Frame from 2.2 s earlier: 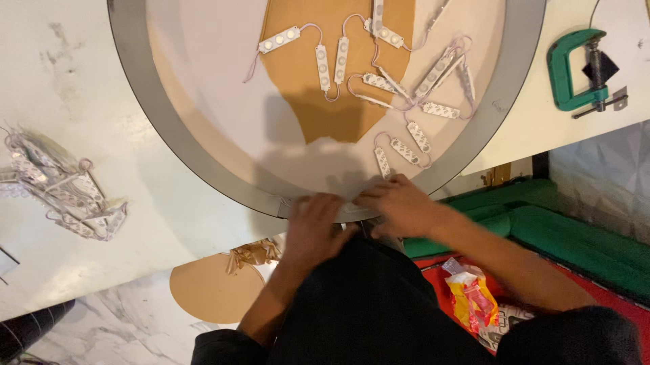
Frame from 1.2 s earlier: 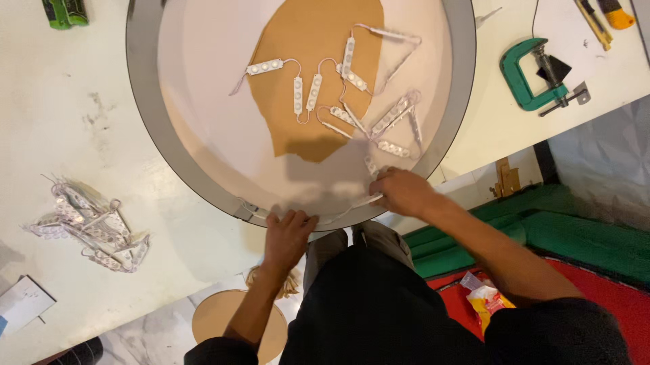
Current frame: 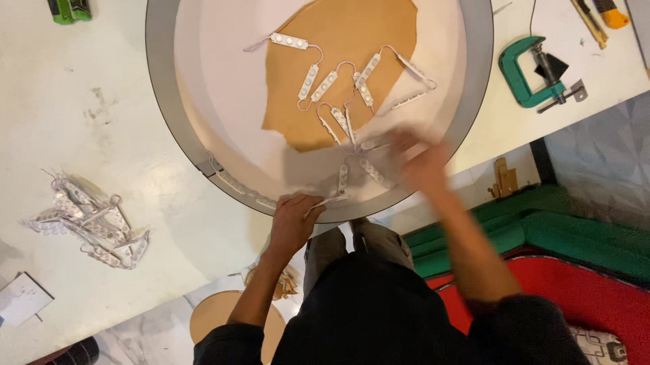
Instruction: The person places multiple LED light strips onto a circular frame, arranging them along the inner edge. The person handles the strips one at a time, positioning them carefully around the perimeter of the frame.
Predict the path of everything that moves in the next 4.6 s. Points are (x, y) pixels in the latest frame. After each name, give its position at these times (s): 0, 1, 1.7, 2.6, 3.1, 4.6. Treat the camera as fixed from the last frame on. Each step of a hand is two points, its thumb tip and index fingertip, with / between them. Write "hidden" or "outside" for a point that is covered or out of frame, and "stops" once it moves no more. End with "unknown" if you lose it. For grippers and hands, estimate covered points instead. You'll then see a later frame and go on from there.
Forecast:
small glue bottle with orange label: (499, 10) (524, 4) (518, 11) stops
left hand: (324, 207)/(325, 199) (318, 199)/(319, 193) (319, 194)/(322, 187) (322, 200)/(322, 189) (319, 202)/(318, 188) (287, 202)/(284, 191)
right hand: (390, 153)/(381, 150) (534, 4)/outside (360, 163)/(343, 162) (328, 189)/(323, 186) (327, 189)/(324, 189) (317, 192)/(311, 186)

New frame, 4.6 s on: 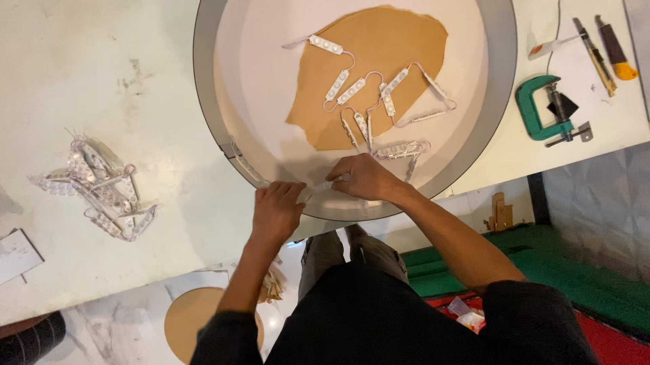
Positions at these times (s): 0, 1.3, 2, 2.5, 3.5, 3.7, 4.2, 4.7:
left hand: (302, 194)/(301, 182) (302, 198)/(303, 194) (271, 209)/(245, 198) (301, 208)/(286, 198) (299, 215)/(287, 203) stops
right hand: (334, 186)/(328, 180) (337, 207)/(333, 201) (330, 209)/(327, 204) (326, 208)/(322, 207) stops

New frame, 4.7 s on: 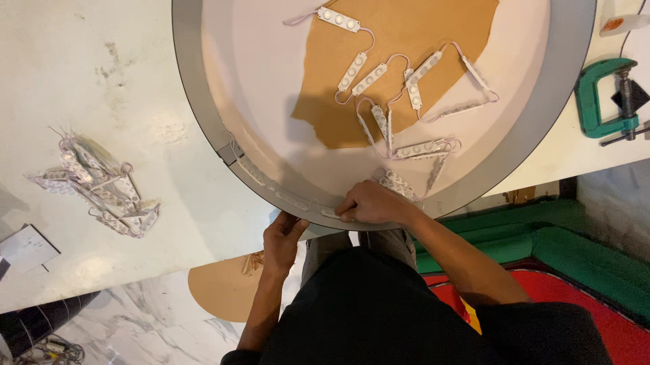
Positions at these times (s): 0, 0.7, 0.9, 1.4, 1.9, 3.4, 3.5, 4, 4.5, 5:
left hand: (307, 219)/(299, 204) (306, 220)/(299, 206) (306, 221)/(299, 206) (307, 220)/(299, 204) (307, 221)/(300, 207) (310, 220)/(297, 205) (313, 228)/(299, 217) (364, 215)/(367, 200) (397, 210)/(401, 200) (396, 210)/(399, 194)
right hand: (339, 217)/(334, 213) (334, 218)/(331, 213) (335, 217)/(331, 212) (337, 218)/(333, 215) (335, 217)/(332, 213) (344, 211)/(344, 211) (354, 240)/(345, 205) (402, 213)/(402, 209) (408, 213)/(399, 197) (404, 206)/(399, 201)

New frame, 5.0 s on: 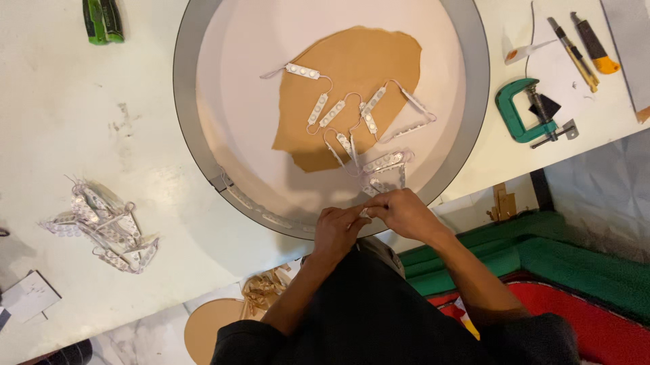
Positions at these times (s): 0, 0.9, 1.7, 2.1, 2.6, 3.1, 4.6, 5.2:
left hand: (367, 219)/(367, 203) (316, 246)/(316, 245) (340, 234)/(341, 229) (341, 226)/(341, 220) (338, 222)/(340, 218) (337, 221)/(340, 216) (317, 238)/(326, 229) (317, 237)/(324, 230)
right hand: (369, 210)/(365, 207) (375, 207)/(370, 202) (362, 214)/(358, 207) (367, 224)/(366, 218) (367, 224)/(364, 221) (368, 225)/(362, 226) (362, 224)/(360, 222) (361, 225)/(361, 222)

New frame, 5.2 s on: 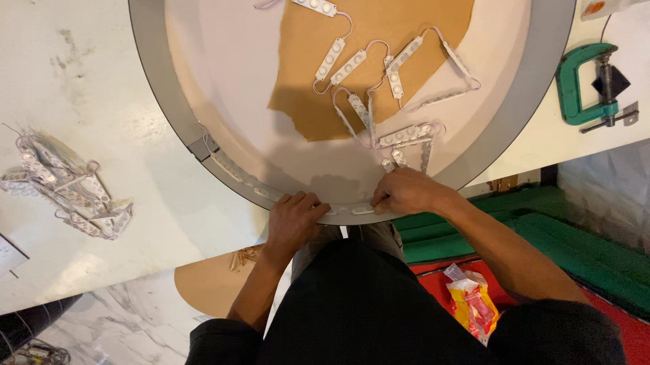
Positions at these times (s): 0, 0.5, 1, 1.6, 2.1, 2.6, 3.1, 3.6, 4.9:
round gray-rimmed frame: (351, 83) (351, 83) (351, 83) (351, 83) (351, 83) (351, 83) (351, 83) (347, 57) (350, 50)
string of white LED modules: (374, 102) (373, 103) (375, 104) (374, 104) (374, 103) (376, 103) (373, 104) (381, 119) (347, 132)
left hand: (317, 216)/(326, 209) (316, 214)/(325, 210) (316, 214)/(327, 210) (316, 215)/(326, 210) (317, 215)/(328, 210) (317, 218)/(328, 210) (318, 215)/(329, 209) (309, 208)/(317, 206) (238, 181)/(203, 148)
right hand: (370, 209)/(369, 203) (370, 207)/(370, 204) (370, 209)/(370, 206) (371, 208)/(370, 205) (377, 208)/(380, 211) (364, 210)/(373, 215) (369, 98)/(371, 75) (406, 92)/(419, 75) (392, 160)/(408, 152)

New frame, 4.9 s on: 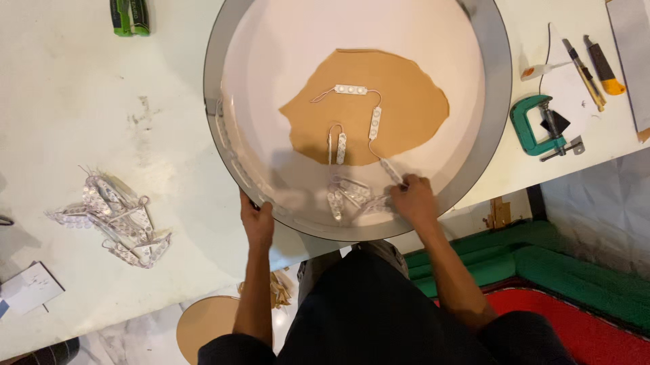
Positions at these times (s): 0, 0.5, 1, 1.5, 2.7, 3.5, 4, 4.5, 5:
string of white LED modules: (355, 167) (358, 168) (361, 157) (392, 137) (405, 143) (404, 143) stops
left hand: (267, 208)/(239, 181) (273, 205)/(247, 187) (296, 220)/(294, 205) (331, 216)/(328, 222) (352, 221)/(355, 214) (314, 217)/(315, 212) (295, 273)/(290, 268) (323, 226)/(326, 222) (326, 226)/(324, 221)
right hand: (393, 188)/(406, 182) (406, 144)/(410, 134) (360, 210)/(347, 191) (397, 162)/(387, 155) (360, 218)/(358, 222) (363, 215)/(362, 220) (359, 213)/(353, 207) (355, 205)/(352, 205) (355, 224)/(354, 218)

